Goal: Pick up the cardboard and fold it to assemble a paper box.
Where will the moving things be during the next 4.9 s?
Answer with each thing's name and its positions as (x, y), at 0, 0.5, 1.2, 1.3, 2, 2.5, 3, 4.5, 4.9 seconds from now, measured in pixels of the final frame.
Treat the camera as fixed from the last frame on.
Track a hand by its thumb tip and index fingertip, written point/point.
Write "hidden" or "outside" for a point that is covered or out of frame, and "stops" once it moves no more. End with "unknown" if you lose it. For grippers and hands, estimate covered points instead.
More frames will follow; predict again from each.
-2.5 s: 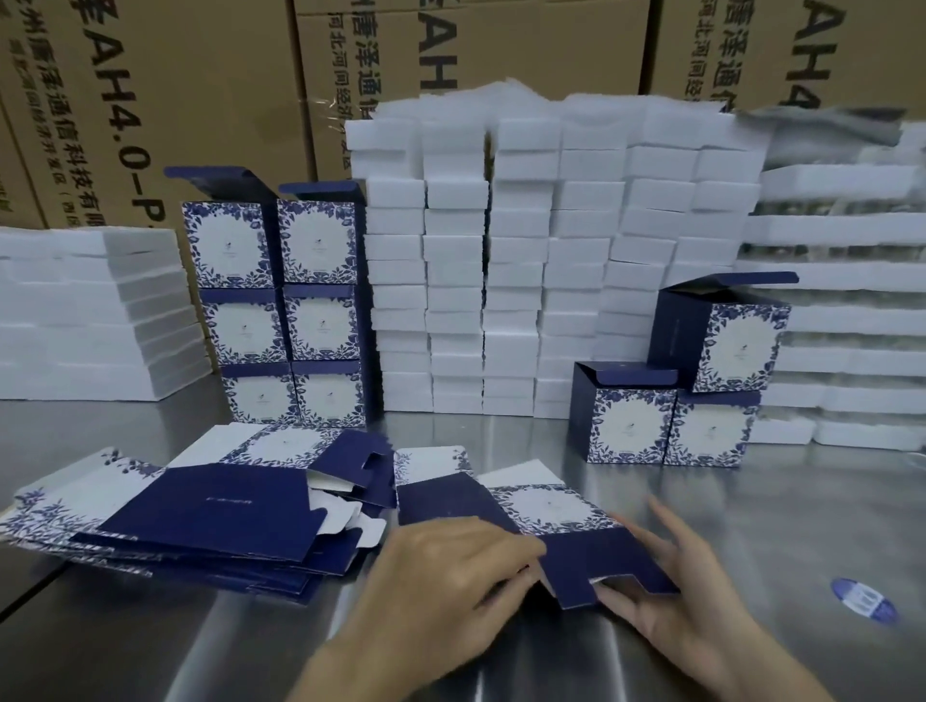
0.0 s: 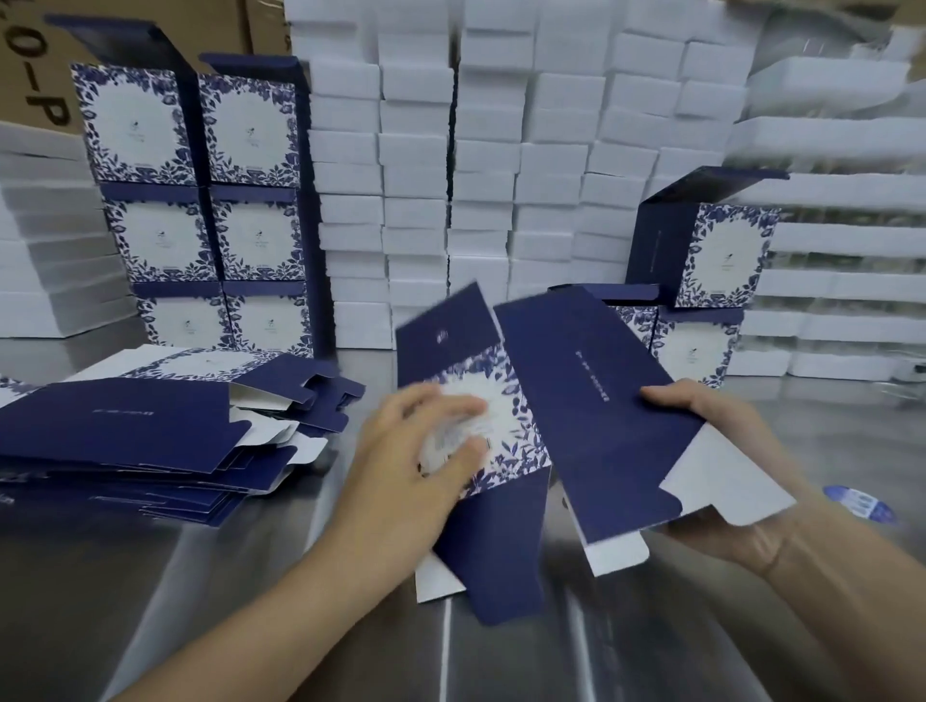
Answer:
navy floral cardboard box: (538, 434) (501, 400) (498, 389) (492, 384) (495, 401) (516, 363) (503, 368) (488, 429) (486, 448)
left hand: (482, 435)/(490, 402) (429, 387)/(430, 381) (424, 377)/(431, 377) (420, 371)/(432, 378) (384, 400)/(399, 416) (400, 377)/(428, 388) (376, 365)/(409, 365) (334, 370)/(348, 391) (340, 363)/(365, 387)
right hand: (636, 409)/(609, 425) (575, 413)/(553, 416) (578, 404)/(551, 402) (577, 398)/(552, 395) (596, 392)/(571, 418) (637, 359)/(592, 377) (634, 359)/(594, 381) (613, 381)/(569, 400) (602, 382)/(566, 395)

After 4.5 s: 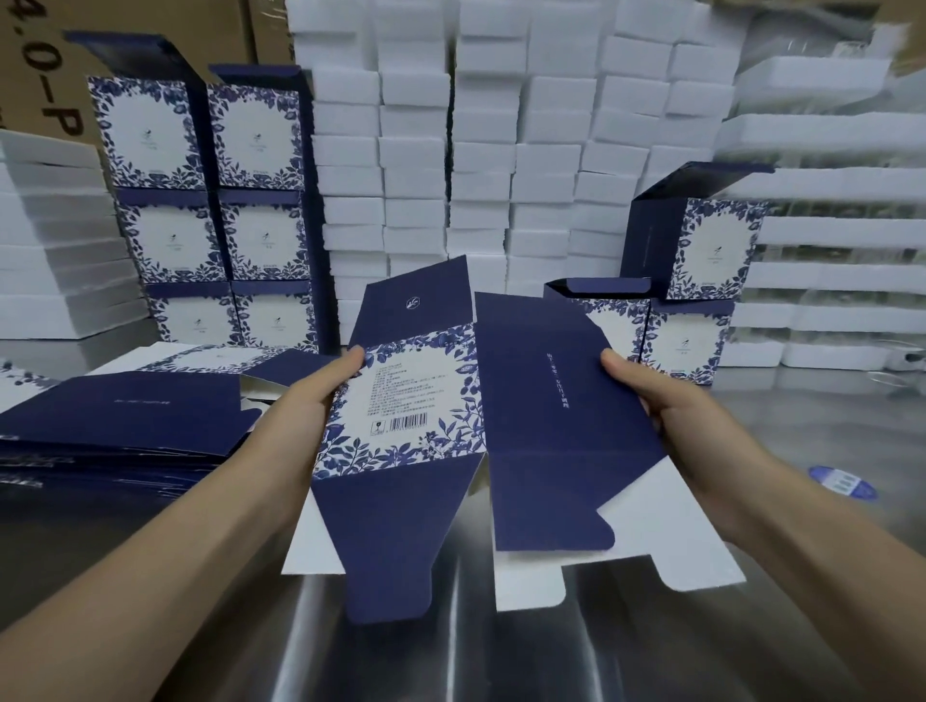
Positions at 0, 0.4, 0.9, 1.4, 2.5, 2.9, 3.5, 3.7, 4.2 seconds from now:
navy floral cardboard box: (483, 412) (482, 430) (497, 440) (477, 415) (470, 382) (479, 407) (488, 370) (497, 363) (491, 398)
left hand: (338, 360)/(352, 378) (344, 353)/(367, 375) (385, 360)/(413, 385) (363, 360)/(383, 371) (361, 319)/(419, 330) (403, 341)/(422, 345) (379, 335)/(394, 359) (384, 336)/(393, 355) (385, 374)/(402, 352)
right hand: (599, 364)/(560, 385) (590, 366)/(557, 379) (604, 360)/(568, 373) (590, 376)/(555, 388) (511, 498)/(549, 361) (500, 462)/(526, 362) (595, 347)/(582, 363) (610, 339)/(563, 343) (609, 401)/(573, 403)

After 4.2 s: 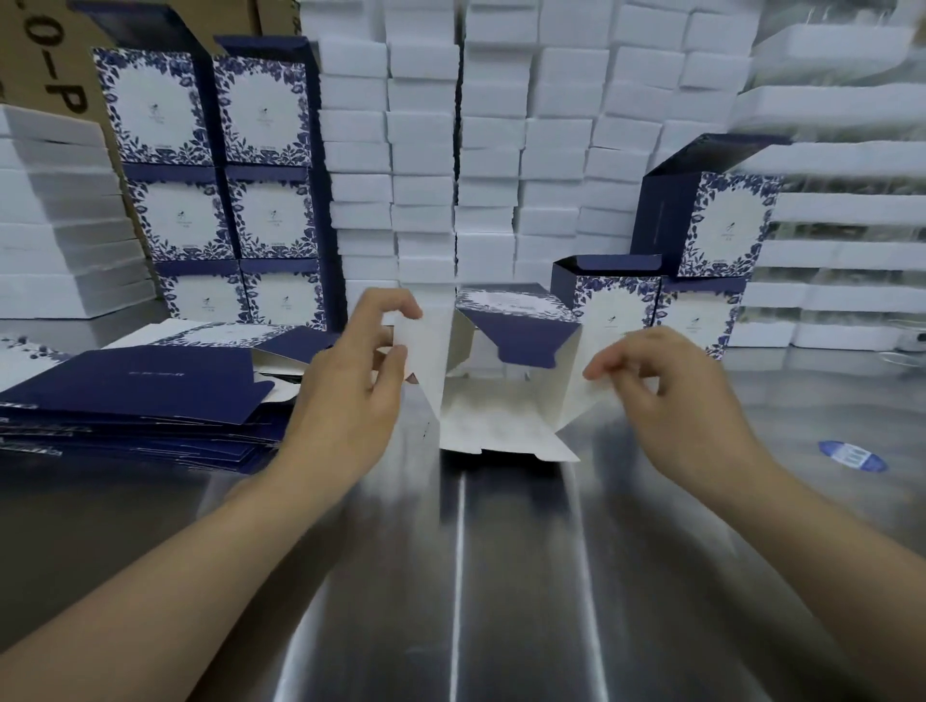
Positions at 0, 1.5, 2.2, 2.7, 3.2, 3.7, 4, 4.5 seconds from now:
navy floral cardboard box: (503, 369) (518, 317) (495, 308) (515, 306) (552, 305) (543, 317) (549, 316) (502, 279)
left hand: (398, 344)/(416, 321) (475, 368)/(460, 320) (442, 340)/(433, 299) (467, 345)/(473, 297) (461, 364)/(476, 303) (463, 359)/(492, 330) (495, 378)/(498, 363) (504, 357)/(515, 430)
right hand: (621, 373)/(585, 375) (565, 364)/(555, 362) (559, 370)/(619, 315) (512, 359)/(484, 411) (565, 330)/(512, 406) (558, 366)/(542, 402) (563, 379)/(550, 399) (518, 348)/(505, 410)

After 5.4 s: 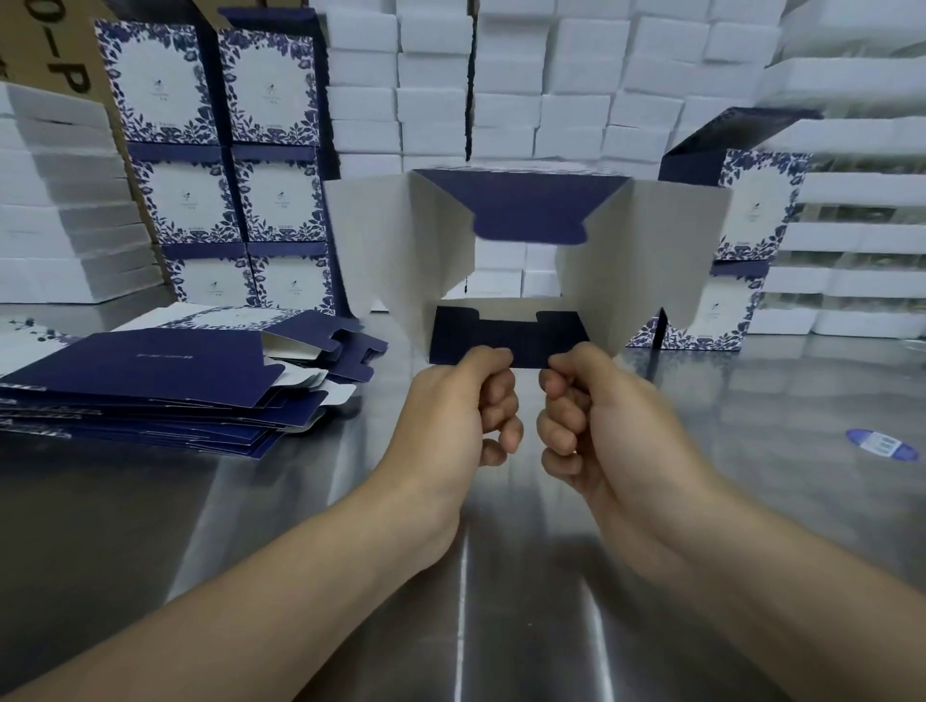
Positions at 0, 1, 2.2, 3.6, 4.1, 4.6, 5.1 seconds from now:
navy floral cardboard box: (518, 263) (532, 270) (479, 259) (574, 248) (561, 255) (580, 247) (555, 248)
left hand: (509, 356)/(487, 409) (482, 350)/(485, 407) (458, 351)/(441, 420) (515, 353)/(510, 393) (515, 342)/(502, 401) (525, 347)/(508, 404) (495, 346)/(477, 394)
right hand: (546, 366)/(552, 395) (551, 361)/(554, 386) (605, 282)/(583, 364) (533, 355)/(540, 399) (529, 356)/(538, 398) (526, 357)/(538, 404) (556, 339)/(561, 383)

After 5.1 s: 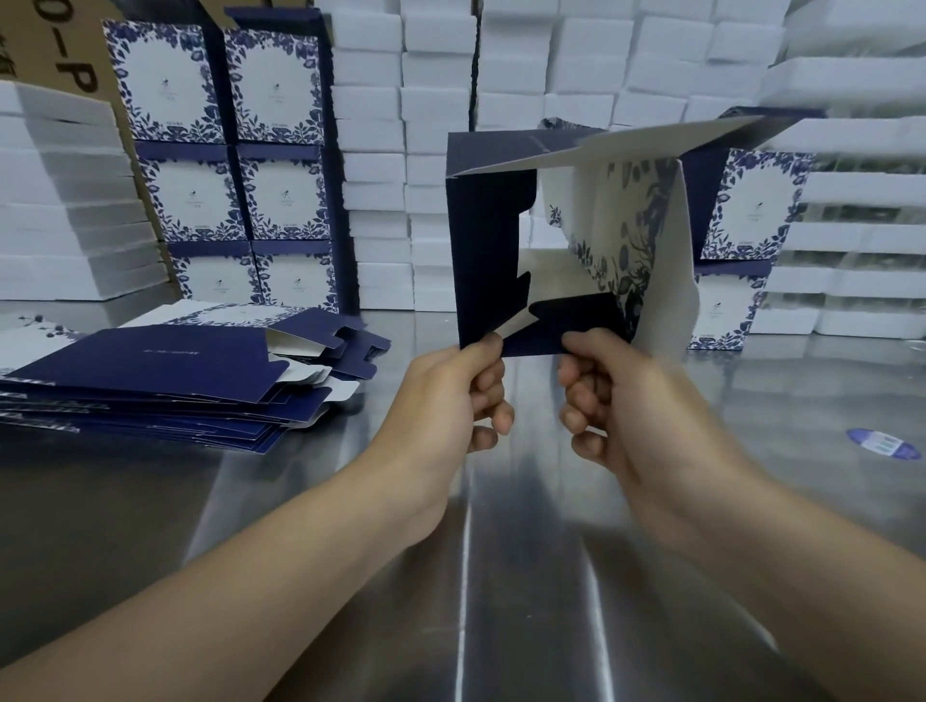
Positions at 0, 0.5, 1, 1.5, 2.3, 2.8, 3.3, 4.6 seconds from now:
navy floral cardboard box: (557, 246) (547, 240) (566, 235) (540, 236) (533, 288) (555, 311) (540, 325) (507, 258)
left hand: (497, 344)/(479, 390) (488, 338)/(467, 387) (507, 339)/(478, 380) (534, 346)/(526, 393) (412, 326)/(426, 285) (469, 282)/(486, 302) (485, 308)/(472, 321) (468, 321)/(483, 361)
right hand: (558, 336)/(562, 379) (585, 320)/(583, 363) (610, 313)/(620, 346) (556, 327)/(557, 365) (593, 334)/(637, 371) (646, 242)/(636, 383) (603, 263)/(661, 368) (563, 328)/(567, 372)

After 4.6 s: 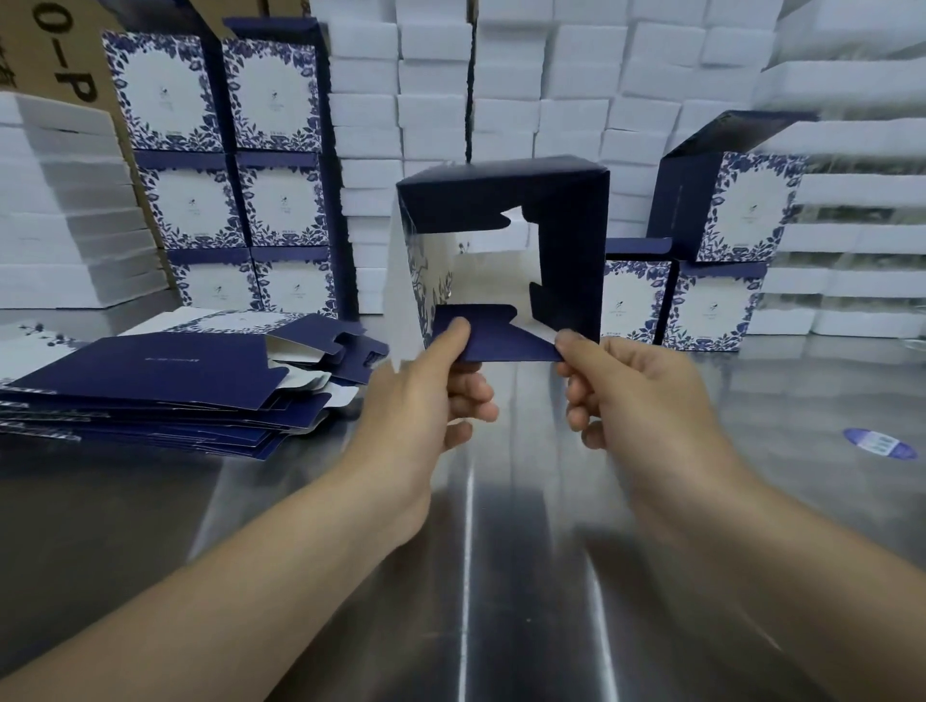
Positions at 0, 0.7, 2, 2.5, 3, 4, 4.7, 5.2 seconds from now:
navy floral cardboard box: (503, 263) (502, 271) (556, 249) (572, 250) (542, 256) (533, 253) (578, 267) (545, 339)
left hand: (466, 327)/(481, 365) (466, 343)/(480, 372) (493, 338)/(487, 400) (526, 347)/(505, 422) (504, 351)/(488, 409) (467, 346)/(459, 388) (466, 370)/(479, 337) (495, 281)/(482, 271)
right hand: (560, 333)/(564, 376) (556, 349)/(556, 379) (550, 358)/(549, 389) (540, 367)/(556, 404) (547, 367)/(559, 399) (575, 352)/(573, 390) (648, 261)/(650, 235) (582, 311)/(600, 261)

